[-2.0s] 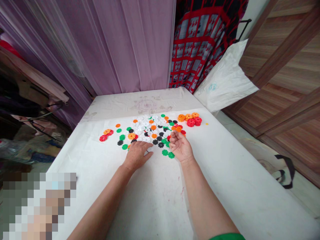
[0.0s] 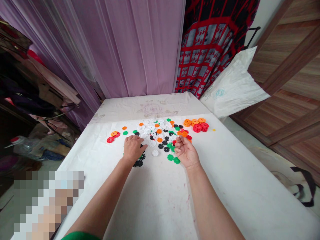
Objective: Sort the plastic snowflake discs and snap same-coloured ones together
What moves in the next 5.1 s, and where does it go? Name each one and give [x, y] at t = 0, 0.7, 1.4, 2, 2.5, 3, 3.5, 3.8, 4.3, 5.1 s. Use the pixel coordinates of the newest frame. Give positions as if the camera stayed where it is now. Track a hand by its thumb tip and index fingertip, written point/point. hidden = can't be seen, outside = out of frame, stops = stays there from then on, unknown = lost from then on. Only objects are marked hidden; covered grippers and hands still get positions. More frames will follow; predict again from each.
white snowflake disc: hidden hidden hidden hidden hidden hidden [149, 136] [145, 138] [153, 151] [154, 152]
left hand: [146, 144]/[144, 141] [152, 152]/[153, 147] [155, 154]/[156, 149] [142, 145]/[143, 144] [141, 144]/[148, 139] [144, 140]/[146, 139] [150, 138]/[149, 135] [149, 139]/[148, 136] [153, 154]/[155, 148] [154, 155]/[154, 150]

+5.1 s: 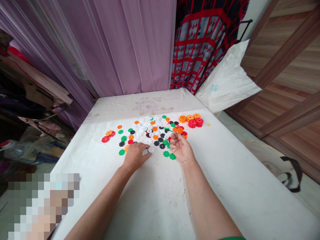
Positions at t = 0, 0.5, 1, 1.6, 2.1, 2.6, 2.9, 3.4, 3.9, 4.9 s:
left hand: [151, 152]/[150, 148] [148, 149]/[146, 145] [138, 139]/[135, 137] [148, 150]/[148, 145] [151, 152]/[152, 147] [152, 152]/[151, 147] [144, 148]/[144, 145] [134, 145]/[135, 142] [126, 137]/[127, 138] [127, 136]/[126, 134]

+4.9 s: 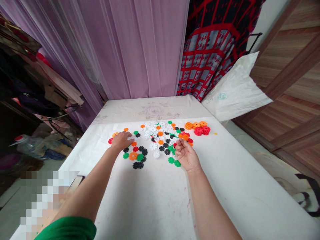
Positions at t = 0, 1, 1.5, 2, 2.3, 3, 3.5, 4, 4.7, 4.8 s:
white snowflake disc: [130, 138] [152, 155] [156, 155] [156, 155] [156, 155] hidden hidden hidden hidden hidden
left hand: [133, 139]/[131, 137] [155, 157]/[156, 151] [139, 145]/[140, 142] [132, 140]/[129, 139] [131, 140]/[129, 139] [156, 155]/[156, 150] [157, 156]/[156, 152] [139, 146]/[140, 145] [140, 139]/[142, 135] [140, 140]/[142, 138]

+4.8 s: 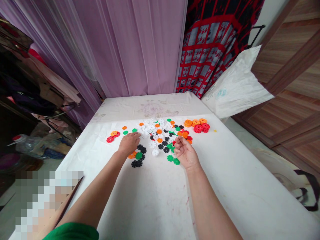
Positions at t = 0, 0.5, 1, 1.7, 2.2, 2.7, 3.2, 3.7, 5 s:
black snowflake disc: [136, 134] [134, 138] [132, 142] [132, 142] [132, 142] [132, 142] [132, 142] hidden hidden
left hand: [139, 138]/[141, 136] [141, 138]/[141, 135] [151, 149]/[153, 144] [154, 154]/[157, 149] [143, 152]/[146, 150] [142, 154]/[142, 147] [142, 153]/[141, 146] [139, 148]/[140, 143] [135, 143]/[137, 139]
right hand: [180, 138]/[180, 137] [180, 138]/[180, 137] [180, 137]/[179, 137] [180, 137]/[179, 137] [182, 138]/[180, 137] [179, 156]/[177, 150] [174, 159]/[172, 152] [181, 163]/[178, 159] [172, 154]/[173, 151]

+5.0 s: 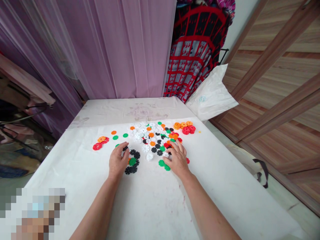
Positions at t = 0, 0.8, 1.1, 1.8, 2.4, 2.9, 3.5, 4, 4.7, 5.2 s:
right hand: [165, 156]/[166, 153] [151, 156]/[151, 153] [151, 157]/[151, 152] [164, 153]/[162, 149] [169, 149]/[167, 146] [172, 146]/[171, 143] [157, 154]/[155, 144] [152, 157]/[149, 146] [176, 147]/[172, 144] [163, 151]/[159, 147]

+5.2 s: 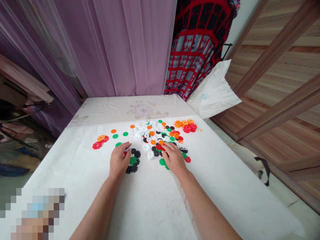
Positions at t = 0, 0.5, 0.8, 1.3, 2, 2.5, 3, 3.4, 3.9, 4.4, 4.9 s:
red snowflake disc: [188, 159] [188, 159] [188, 159] [188, 159] [186, 156] [185, 144] [176, 155] stops
white snowflake disc: hidden hidden hidden hidden hidden hidden [183, 146] [182, 148] [150, 155] stops
right hand: [163, 150]/[160, 146] [165, 153]/[167, 145] [160, 151]/[160, 144] [186, 151]/[183, 149] [183, 157]/[181, 151] [182, 145]/[183, 138] [182, 148]/[182, 144] [182, 150]/[183, 148] [150, 157]/[148, 152] stops

